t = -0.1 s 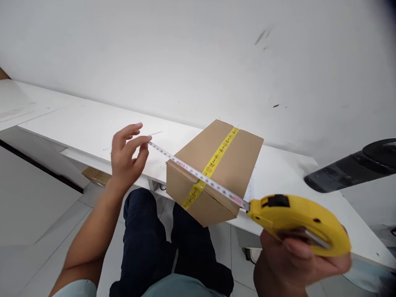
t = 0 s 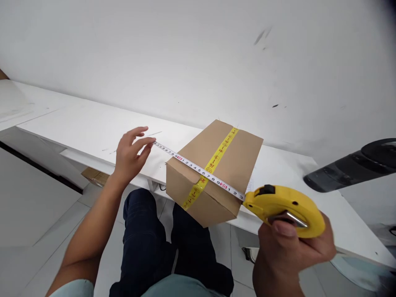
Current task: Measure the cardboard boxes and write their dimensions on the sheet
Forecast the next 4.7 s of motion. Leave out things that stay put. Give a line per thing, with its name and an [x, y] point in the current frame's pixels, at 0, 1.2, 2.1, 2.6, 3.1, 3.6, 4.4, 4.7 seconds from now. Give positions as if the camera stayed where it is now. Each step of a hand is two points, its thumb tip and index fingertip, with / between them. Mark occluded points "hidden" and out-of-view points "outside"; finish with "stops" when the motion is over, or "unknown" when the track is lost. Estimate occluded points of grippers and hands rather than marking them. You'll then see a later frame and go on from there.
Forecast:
yellow tape measure: [285, 210] [281, 223] [168, 178] [211, 226] [239, 196] stops
red and black pen: [248, 160] [248, 160] [248, 160] [248, 160] [235, 156] [277, 165] [280, 158] [281, 158]
left hand: [150, 146]/[154, 139] [183, 177]/[185, 153] [135, 190]/[140, 183] [210, 248]/[210, 206] [248, 204]/[242, 192] [246, 198]/[239, 185] [244, 199]/[240, 187] [243, 200]/[240, 186]
right hand: [268, 219]/[277, 212] [258, 229]/[274, 221] [164, 192]/[168, 167] [226, 227]/[201, 224] [246, 155]/[239, 152] [260, 156]/[260, 155] [261, 160]/[261, 163] [262, 160]/[262, 163]

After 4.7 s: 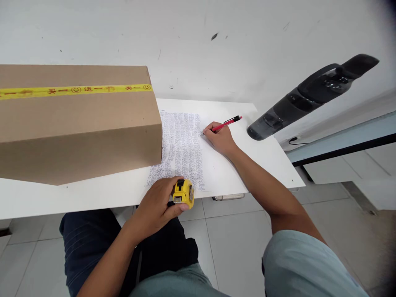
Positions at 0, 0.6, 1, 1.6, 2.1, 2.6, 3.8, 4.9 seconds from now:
yellow tape measure: [183, 194] [184, 194] [184, 194] [184, 194] [184, 192] [183, 193] [189, 119] [155, 285]
red and black pen: [223, 125] [225, 126] [224, 127] [226, 126] [228, 126] [213, 138] [152, 188] [152, 188]
left hand: [187, 204]/[185, 180] [188, 205]/[186, 180] [189, 205]/[186, 179] [189, 206]/[186, 179] [190, 206]/[186, 178] [188, 205]/[185, 176] outside outside
right hand: [205, 132]/[206, 135] [207, 133]/[208, 135] [207, 133]/[207, 136] [209, 133]/[209, 135] [209, 134]/[209, 136] [205, 129]/[202, 126] [183, 118]/[209, 81] outside/[148, 235]

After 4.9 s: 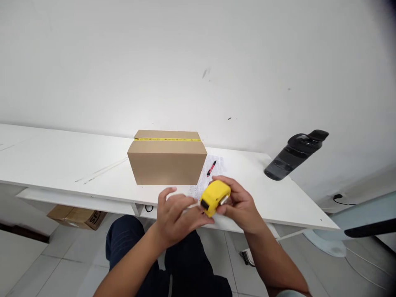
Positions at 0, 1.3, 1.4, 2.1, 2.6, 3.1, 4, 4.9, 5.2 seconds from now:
cardboard box with yellow tape: [167, 157] [167, 157] [167, 157] [167, 157] [167, 157] [160, 171] [173, 177] [172, 168] [172, 168]
yellow tape measure: [215, 197] [219, 154] [215, 145] [208, 151] [195, 221] [191, 203] [170, 240] [229, 166] [216, 166]
left hand: [210, 219]/[204, 210] [121, 200]/[121, 200] [123, 195]/[123, 193] [132, 190]/[136, 185] [176, 253]/[173, 259] [126, 161]/[128, 155] [194, 167]/[186, 156] [121, 167]/[124, 163] [143, 178]/[149, 165]
right hand: [214, 208]/[213, 178] [216, 163]/[218, 147] [213, 153]/[215, 137] [211, 155]/[211, 144] [195, 241]/[192, 201] [196, 204]/[186, 195] [175, 241]/[169, 234] [229, 171]/[239, 159] [215, 171]/[224, 157]

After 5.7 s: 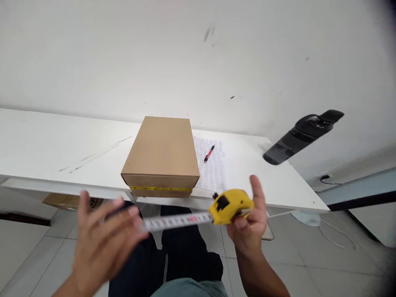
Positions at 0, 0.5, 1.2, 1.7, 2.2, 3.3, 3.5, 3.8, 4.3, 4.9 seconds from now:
yellow tape measure: [231, 206] [199, 251] [225, 206] [227, 205] [227, 205] [227, 204] [227, 203] [226, 202] stops
red and black pen: [209, 153] [209, 153] [240, 146] [243, 147] [243, 147] [245, 148] [245, 148] [245, 148] [246, 148] [237, 152]
left hand: [139, 219]/[146, 223] [214, 285]/[205, 230] [238, 218]/[228, 196] [238, 217]/[228, 194] [239, 217]/[228, 194] [240, 216]/[229, 192] [240, 215]/[228, 192] [238, 215]/[228, 192] [239, 215]/[228, 192] [235, 215]/[227, 190]
right hand: [231, 209]/[250, 176] [214, 231]/[200, 253] [229, 141]/[225, 143] [225, 145]/[227, 153] [227, 147]/[229, 153] [229, 147]/[230, 153] [230, 147]/[231, 153] [230, 147]/[231, 153] [230, 148]/[234, 153] [229, 145]/[228, 145]

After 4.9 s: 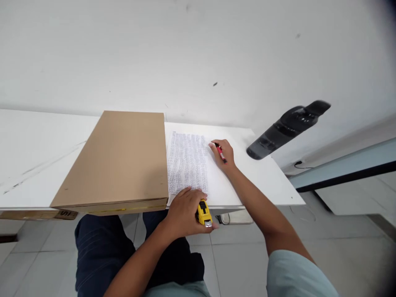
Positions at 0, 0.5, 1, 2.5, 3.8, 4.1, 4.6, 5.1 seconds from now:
yellow tape measure: [204, 214] [188, 286] outside [185, 244] [122, 283] [192, 161] [180, 154] [161, 254]
red and black pen: [220, 151] [182, 150] stops
left hand: [216, 228]/[208, 199] [191, 288]/[188, 283] outside [168, 282]/[160, 291] outside outside [33, 224]/[25, 213] unknown
right hand: [211, 144]/[210, 144] [207, 234]/[185, 207] outside/[129, 272] [201, 244]/[191, 205] outside/[127, 245] [204, 160]/[205, 135] [195, 151]/[196, 132] [172, 251]/[163, 223]

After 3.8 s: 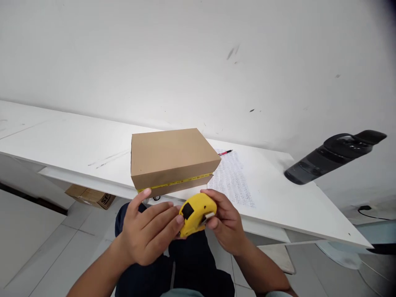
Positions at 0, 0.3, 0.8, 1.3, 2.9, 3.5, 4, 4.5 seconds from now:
yellow tape measure: [197, 214] [244, 154] [231, 151] [205, 228] [152, 214] [140, 204] [144, 205] [138, 205]
left hand: [184, 233]/[184, 228] [109, 175]/[108, 170] [134, 178]/[133, 169] unknown
right hand: [206, 223]/[198, 195] [249, 158]/[249, 142] [240, 153]/[239, 140] [216, 226]/[205, 207] [150, 219]/[155, 207] unknown

